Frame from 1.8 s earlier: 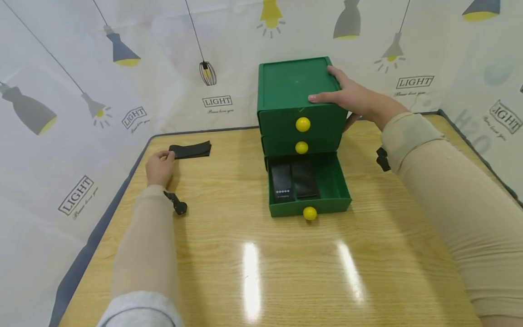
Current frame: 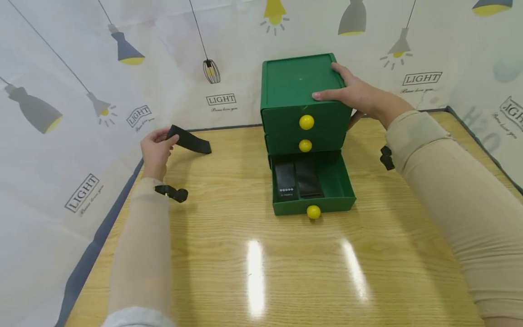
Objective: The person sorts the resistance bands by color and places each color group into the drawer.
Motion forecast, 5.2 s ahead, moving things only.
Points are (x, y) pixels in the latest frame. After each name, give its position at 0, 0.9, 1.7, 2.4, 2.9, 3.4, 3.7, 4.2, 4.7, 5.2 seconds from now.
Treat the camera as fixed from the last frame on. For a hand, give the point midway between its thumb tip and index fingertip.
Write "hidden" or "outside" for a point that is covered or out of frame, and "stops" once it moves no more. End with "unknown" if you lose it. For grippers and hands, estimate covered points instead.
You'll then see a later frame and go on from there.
black resistance band: (190, 141) (218, 137) (280, 172) (341, 197) (334, 189) (332, 186) (332, 183) stops
left hand: (181, 133) (216, 121) (279, 149) (340, 176) (331, 162) (325, 160) stops

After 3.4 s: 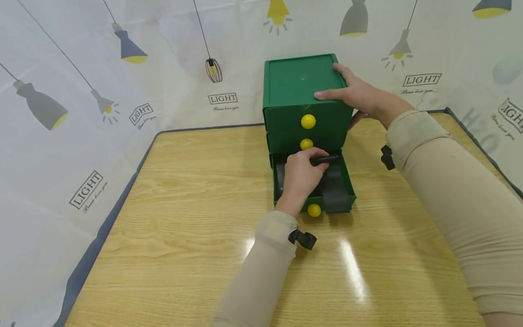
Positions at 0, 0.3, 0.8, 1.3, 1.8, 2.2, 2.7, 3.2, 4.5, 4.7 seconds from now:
black resistance band: (333, 184) (333, 182) (331, 178) (332, 178) (333, 179) (333, 180) (328, 175) stops
left hand: (326, 160) (327, 160) (324, 159) (324, 161) (325, 162) (327, 161) (311, 161) (308, 172) (308, 204) (309, 206)

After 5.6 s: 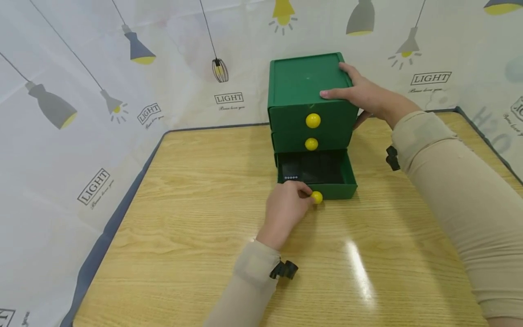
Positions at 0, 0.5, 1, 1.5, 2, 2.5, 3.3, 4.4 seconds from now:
green drawer with yellow knob: (316, 178) (316, 176) (314, 170) (314, 162) stops
left hand: (312, 196) (314, 190) (312, 177) (310, 166) (309, 161) (309, 162) (309, 162) (304, 164)

